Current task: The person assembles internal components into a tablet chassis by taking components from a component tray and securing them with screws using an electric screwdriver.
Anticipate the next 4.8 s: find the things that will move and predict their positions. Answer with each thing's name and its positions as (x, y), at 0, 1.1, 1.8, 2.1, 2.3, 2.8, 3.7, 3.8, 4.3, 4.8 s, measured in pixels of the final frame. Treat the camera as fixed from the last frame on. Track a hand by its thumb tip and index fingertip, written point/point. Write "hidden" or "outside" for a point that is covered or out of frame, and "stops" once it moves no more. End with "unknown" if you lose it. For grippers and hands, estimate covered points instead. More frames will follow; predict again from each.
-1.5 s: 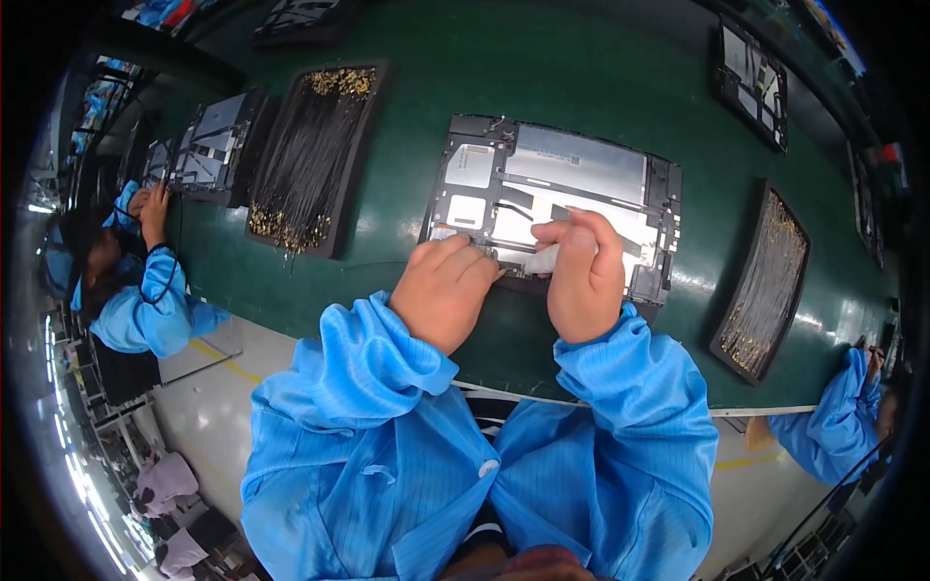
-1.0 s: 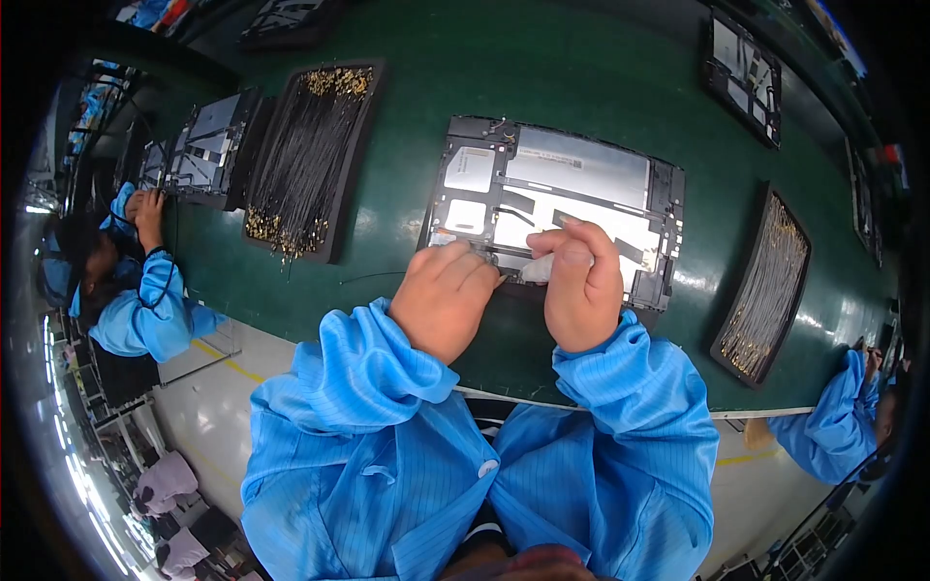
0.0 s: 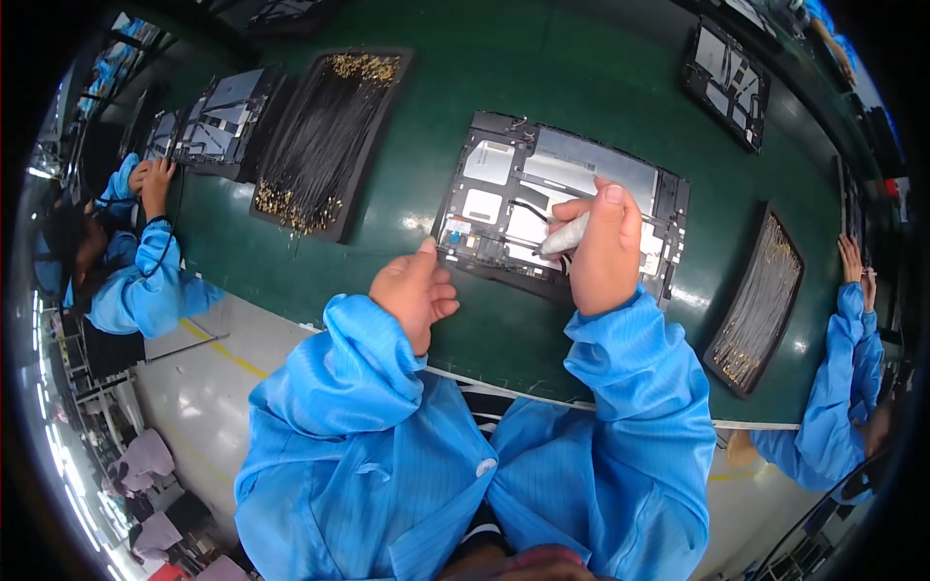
white pointed pressing tool: (565, 237) hidden hidden hidden hidden hidden (648, 294) (644, 293) (640, 292) hidden
thin grey antenna cable: hidden hidden hidden hidden (742, 335) (647, 358) (522, 222) (524, 220) (527, 213) (532, 215)
left hand: (429, 241)/(439, 263) (453, 280)/(462, 286) (446, 263)/(459, 278) (456, 273)/(463, 279) (466, 284)/(467, 281) (557, 394)/(581, 386) (567, 288)/(585, 278) (566, 288)/(584, 278) (567, 290)/(584, 278) (558, 287)/(572, 279)
right hand: (606, 192)/(588, 181) (485, 226)/(489, 226) (730, 349)/(732, 353) (733, 354)/(730, 356) (736, 355)/(734, 355) (666, 403)/(676, 393) (694, 287)/(681, 262) (685, 290)/(678, 263) (669, 292)/(670, 266) (607, 271)/(603, 259)

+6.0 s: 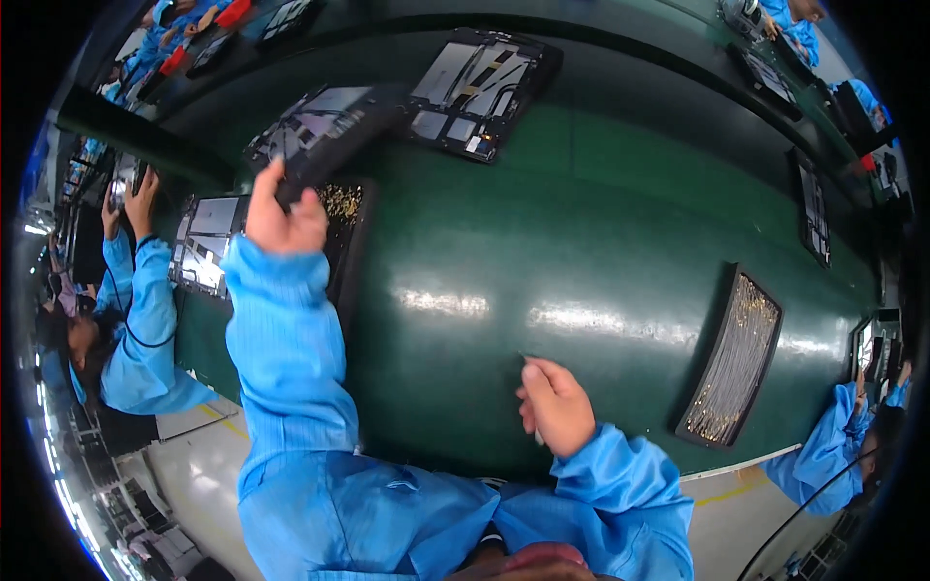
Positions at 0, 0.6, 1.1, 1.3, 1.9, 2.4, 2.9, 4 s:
open tablet chassis: (320, 131) (252, 105) stops
open tablet chassis: (477, 90) (443, 91) (465, 133) (521, 331) (557, 317) stops
white pointed pressing tool: (538, 433) hidden hidden hidden hidden (571, 424) (562, 449) (555, 377)
thin black antenna cable: hidden hidden hidden hidden hidden (435, 359) (492, 409) (438, 358)
left hand: (267, 171)/(286, 160) (398, 97)/(414, 115) (416, 170)/(436, 160) (429, 298)/(447, 299) (314, 242)/(306, 246) (413, 338)/(410, 330) (462, 404)/(466, 392) (501, 380)/(506, 370)
right hand: (522, 372)/(515, 363) (528, 397)/(520, 380) (504, 415)/(504, 391) (467, 467)/(459, 439) (481, 434)/(476, 414) (560, 375)/(545, 368) (537, 401)/(525, 401) (588, 363)/(583, 336)

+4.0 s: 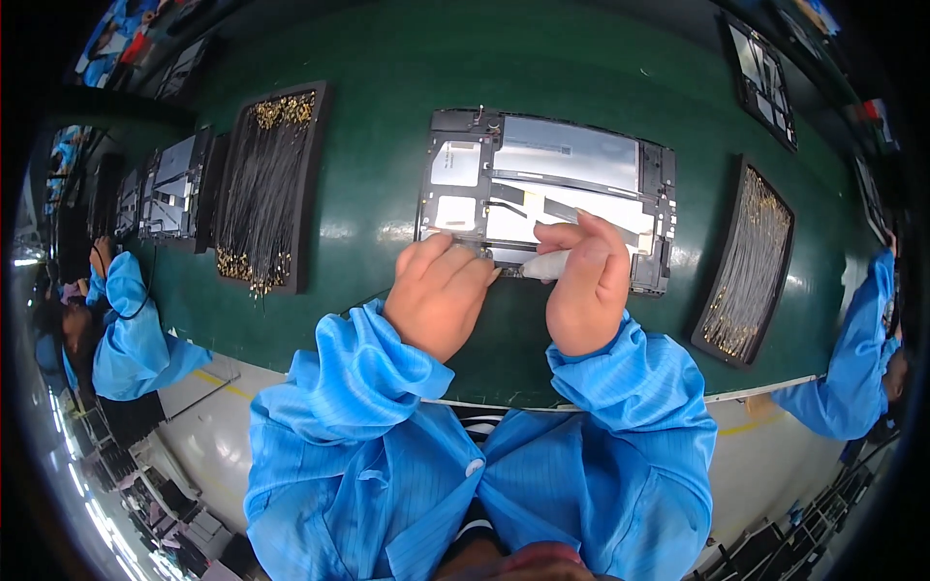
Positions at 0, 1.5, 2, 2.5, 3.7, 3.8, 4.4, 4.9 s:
white pointed pressing tool: (546, 266) (543, 239) (536, 239) (537, 248) hidden hidden hidden (579, 387)
thin black antenna cable: (395, 241) (356, 244) (451, 291) (451, 291) hidden hidden hidden hidden
thin grey antenna cable: hidden hidden hidden hidden hidden (748, 289) (773, 310) (568, 327)
left hand: (485, 280)/(488, 265) (409, 239)/(415, 239) (455, 325)/(458, 308) (473, 317)/(477, 300) (478, 264)/(487, 287) (479, 265)/(488, 288) (494, 274)/(503, 281) (543, 359)/(557, 322)
right hand: (584, 244)/(577, 215) (576, 183)/(555, 176) (568, 186)/(548, 175) (520, 178)/(515, 175) (765, 283)/(766, 281) (751, 310)/(756, 311) (786, 332)/(778, 332) (577, 335)/(569, 345)

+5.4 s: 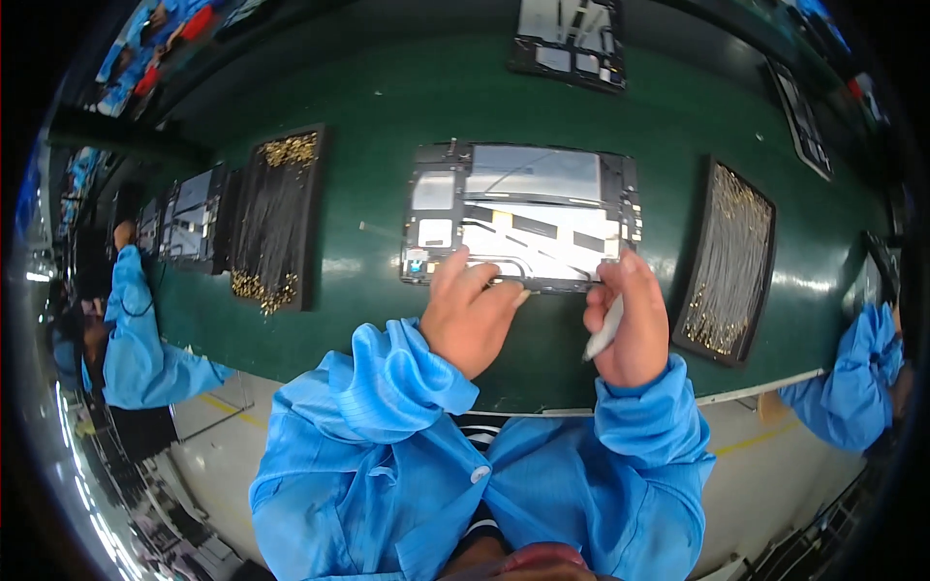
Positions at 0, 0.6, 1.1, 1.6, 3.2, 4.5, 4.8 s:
open tablet chassis: (520, 216) (523, 219) (523, 219) (523, 219) (495, 238) outside outside
open tablet chassis: (570, 41) (570, 41) (570, 41) (570, 41) (570, 41) (395, 29) (363, 20)
white pointed pressing tool: (604, 328) (608, 293) (601, 289) (604, 289) (652, 321) (550, 284) (544, 283)
thin grey antenna cable: (400, 237) (491, 188) (505, 177) hidden hidden hidden hidden
left hand: (511, 301)/(512, 288) (542, 297)/(548, 283) (544, 296)/(548, 283) unknown
right hand: (629, 262)/(611, 257) (647, 283)/(646, 262) (634, 281)/(639, 259) (641, 283)/(640, 261) (641, 253)/(633, 260) (556, 231)/(557, 222) (548, 232)/(552, 220)

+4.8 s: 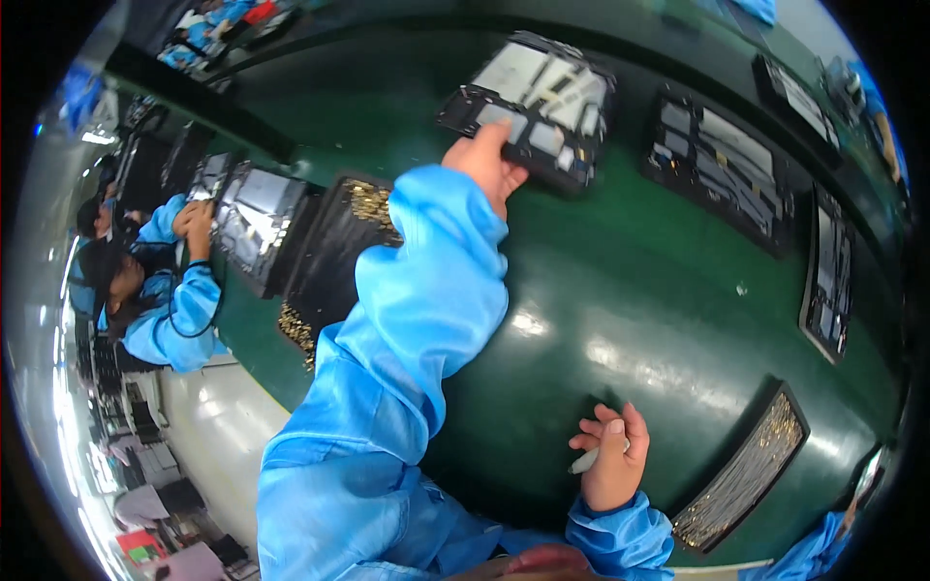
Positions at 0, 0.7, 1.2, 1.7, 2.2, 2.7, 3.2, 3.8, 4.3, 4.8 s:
open tablet chassis: (535, 105) (565, 435) stops
white pointed pressing tool: (586, 460) hidden hidden hidden (547, 546) (527, 552) (551, 507) (532, 493) (513, 492) (526, 468)
thin black antenna cable: hidden hidden hidden (468, 474) (502, 494) (506, 518) (390, 436) (391, 434) stops
left hand: (495, 123)/(501, 131) (420, 289)/(415, 275) (345, 259)/(350, 262) (443, 474)/(447, 470) (463, 489)/(468, 480) (492, 511)/(501, 513) (485, 466)/(492, 461) unknown
right hand: (612, 423)/(620, 400) (473, 512)/(477, 482) (488, 499)/(493, 471) (539, 488)/(559, 450) (534, 512)/(533, 505) (521, 517)/(508, 513) (592, 488)/(578, 459) (558, 497)/(560, 467) (517, 489)/(523, 472) (551, 450)/(543, 434)

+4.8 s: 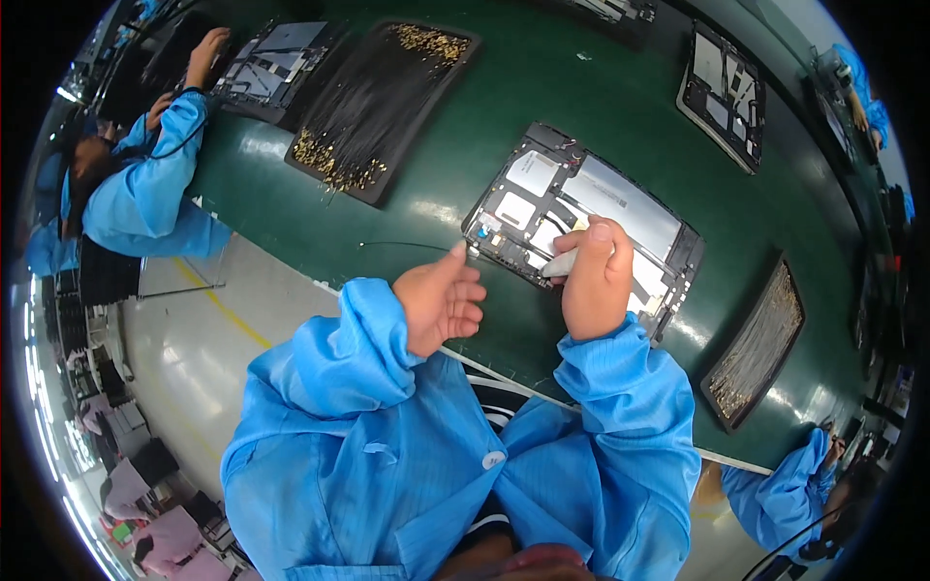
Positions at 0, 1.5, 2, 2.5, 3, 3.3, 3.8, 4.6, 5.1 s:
white pointed pressing tool: (561, 263) hidden hidden hidden (641, 332) (639, 329) hidden hidden (640, 388)
thin grey antenna cable: hidden hidden (755, 385) (500, 294) (532, 226) (533, 228) (532, 227) (540, 235) hidden
left hand: (466, 251)/(475, 277) (455, 244)/(472, 267) (487, 281)/(486, 283) (556, 362)/(577, 348) (562, 308)/(579, 297) (564, 311)/(577, 300) (565, 311)/(575, 300) (560, 304)/(575, 293) (489, 173)/(480, 173)
right hand: (589, 230)/(574, 225) (747, 304)/(740, 302) (746, 415)/(740, 417) (600, 368)/(589, 368) (672, 335)/(676, 311) (659, 339)/(669, 312) unknown

